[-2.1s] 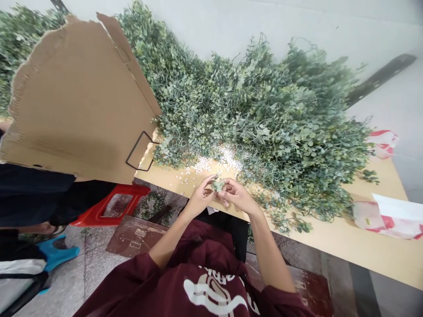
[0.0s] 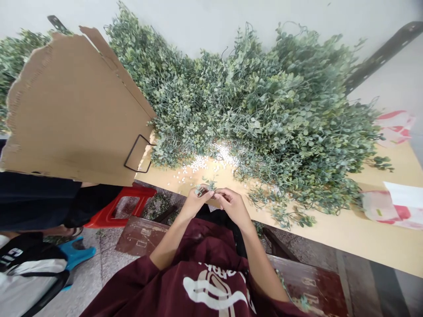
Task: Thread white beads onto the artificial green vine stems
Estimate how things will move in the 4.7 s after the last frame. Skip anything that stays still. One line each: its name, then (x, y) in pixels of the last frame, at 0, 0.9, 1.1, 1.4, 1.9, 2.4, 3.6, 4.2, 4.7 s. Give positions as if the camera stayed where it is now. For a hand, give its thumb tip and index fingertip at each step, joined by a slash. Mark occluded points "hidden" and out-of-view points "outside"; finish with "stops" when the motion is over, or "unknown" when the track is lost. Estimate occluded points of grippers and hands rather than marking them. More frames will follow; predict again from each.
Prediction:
green artificial vine sprig: (208, 187) (214, 185) (220, 187) (220, 182) (220, 179) stops
left hand: (213, 191)/(210, 193) (216, 187)/(216, 181) (221, 191)/(223, 186) (213, 180)/(219, 182) (217, 182)/(219, 186) (217, 180)/(217, 185) stops
right hand: (216, 195)/(213, 195) (232, 181)/(231, 185) (226, 181)/(226, 186) (215, 184)/(218, 189) (228, 181)/(226, 182) (226, 184)/(225, 182) (223, 182)/(222, 182) stops

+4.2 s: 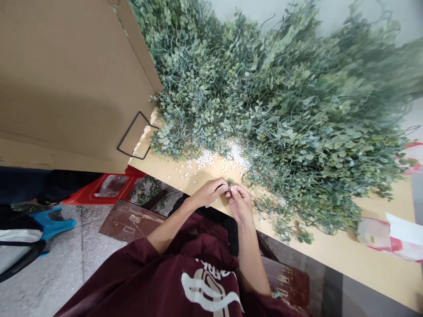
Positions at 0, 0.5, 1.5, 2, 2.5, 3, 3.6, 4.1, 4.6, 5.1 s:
green artificial vine sprig: (229, 184) (229, 184) (228, 183) (228, 183) (227, 183) (227, 183) (219, 179) (220, 178) (218, 185) (220, 192)
left hand: (228, 186)/(225, 191) (227, 185)/(225, 191) (228, 187)/(226, 193) (228, 187)/(226, 194) (228, 188)/(226, 194) (227, 185)/(225, 192) (224, 184)/(221, 173) (222, 184)/(221, 181) (223, 184)/(224, 179) (225, 190)/(223, 189)
right hand: (233, 189)/(231, 189) (232, 189)/(230, 188) (231, 189)/(229, 190) (231, 188)/(229, 190) (229, 190)/(229, 192) (229, 188)/(228, 188) (231, 172)/(228, 170) (229, 176)/(225, 176) (244, 177)/(242, 175) (233, 192)/(231, 189)

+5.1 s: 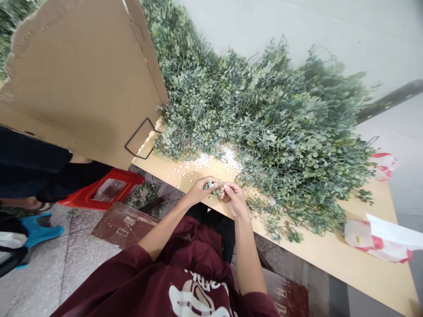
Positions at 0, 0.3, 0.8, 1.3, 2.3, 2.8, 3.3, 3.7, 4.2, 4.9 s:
left hand: (218, 185)/(217, 186) (220, 189)/(218, 190) (219, 187)/(218, 193) (219, 186)/(219, 194) (220, 186)/(218, 193) (221, 188)/(217, 194) (221, 188)/(217, 194) (222, 186)/(218, 193) (221, 185)/(218, 193) (210, 171)/(210, 178)

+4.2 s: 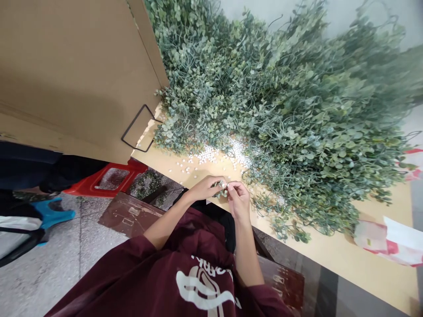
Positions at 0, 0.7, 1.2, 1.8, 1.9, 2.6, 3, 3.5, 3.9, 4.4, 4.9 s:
green artificial vine sprig: (222, 188) (218, 180) (218, 179) (217, 177) (218, 178) (225, 172) (224, 175) stops
left hand: (229, 185)/(224, 192) (217, 169)/(216, 176) unknown
right hand: (229, 186)/(229, 186) (232, 184)/(232, 174) (229, 176)/(230, 178) (234, 182)/(233, 182) (234, 181)/(232, 182) (237, 170)/(235, 171) (237, 172)/(234, 175) (236, 174)/(235, 175) stops

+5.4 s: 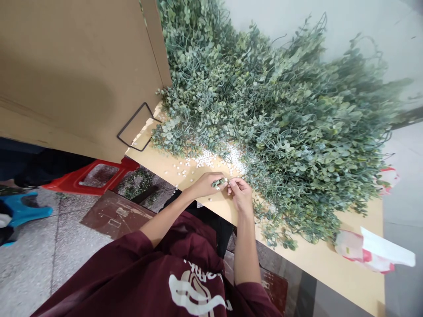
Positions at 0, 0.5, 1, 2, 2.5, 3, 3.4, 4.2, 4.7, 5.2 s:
green artificial vine sprig: (219, 183) (219, 183) (220, 183) (249, 241) hidden hidden hidden hidden hidden hidden
green artificial vine sprig: hidden hidden hidden hidden hidden hidden (230, 162) (237, 193) (240, 205) (235, 201)
left hand: (226, 184)/(223, 187) (226, 184)/(223, 188) (226, 183)/(221, 186) (246, 265)/(260, 218) (226, 172)/(240, 170) (240, 160)/(241, 160) (224, 164)/(220, 167) (231, 196)/(236, 177) (230, 212)/(245, 200) (233, 204)/(232, 199)
right hand: (231, 181)/(229, 183) (230, 181)/(228, 184) (230, 180)/(228, 182) (291, 228)/(277, 225) (269, 229)/(257, 230) (232, 182)/(232, 172) (235, 179)/(233, 178) (254, 193)/(247, 188) (266, 196)/(257, 194) (267, 197)/(258, 194)

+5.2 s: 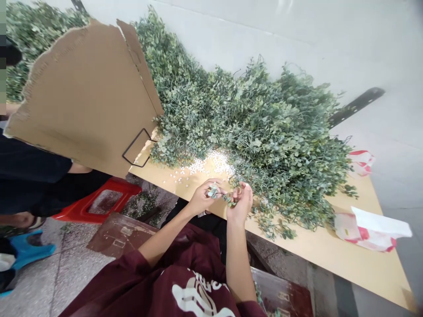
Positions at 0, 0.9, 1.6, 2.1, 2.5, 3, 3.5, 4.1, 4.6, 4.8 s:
green artificial vine sprig: (223, 194) (219, 184) (212, 179) (211, 178) (210, 178) (214, 184) (215, 184) (207, 183) (203, 185) (201, 184)
left hand: (221, 195)/(221, 192) (221, 193)/(217, 175) (214, 186)/(212, 172) (215, 185)/(213, 170) (213, 183)/(209, 167) (210, 175)/(209, 168) (206, 173)/(207, 172) (204, 172)/(206, 170) (201, 170)/(205, 170) (198, 167)/(202, 168)
right hand: (248, 185)/(242, 185) (241, 181)/(237, 181) (226, 181)/(223, 180) (228, 181)/(226, 180) (233, 182)/(230, 183) (234, 184)/(230, 185) (232, 184)/(230, 184) (219, 188)/(216, 189) (208, 193)/(204, 195) (206, 193)/(202, 198)

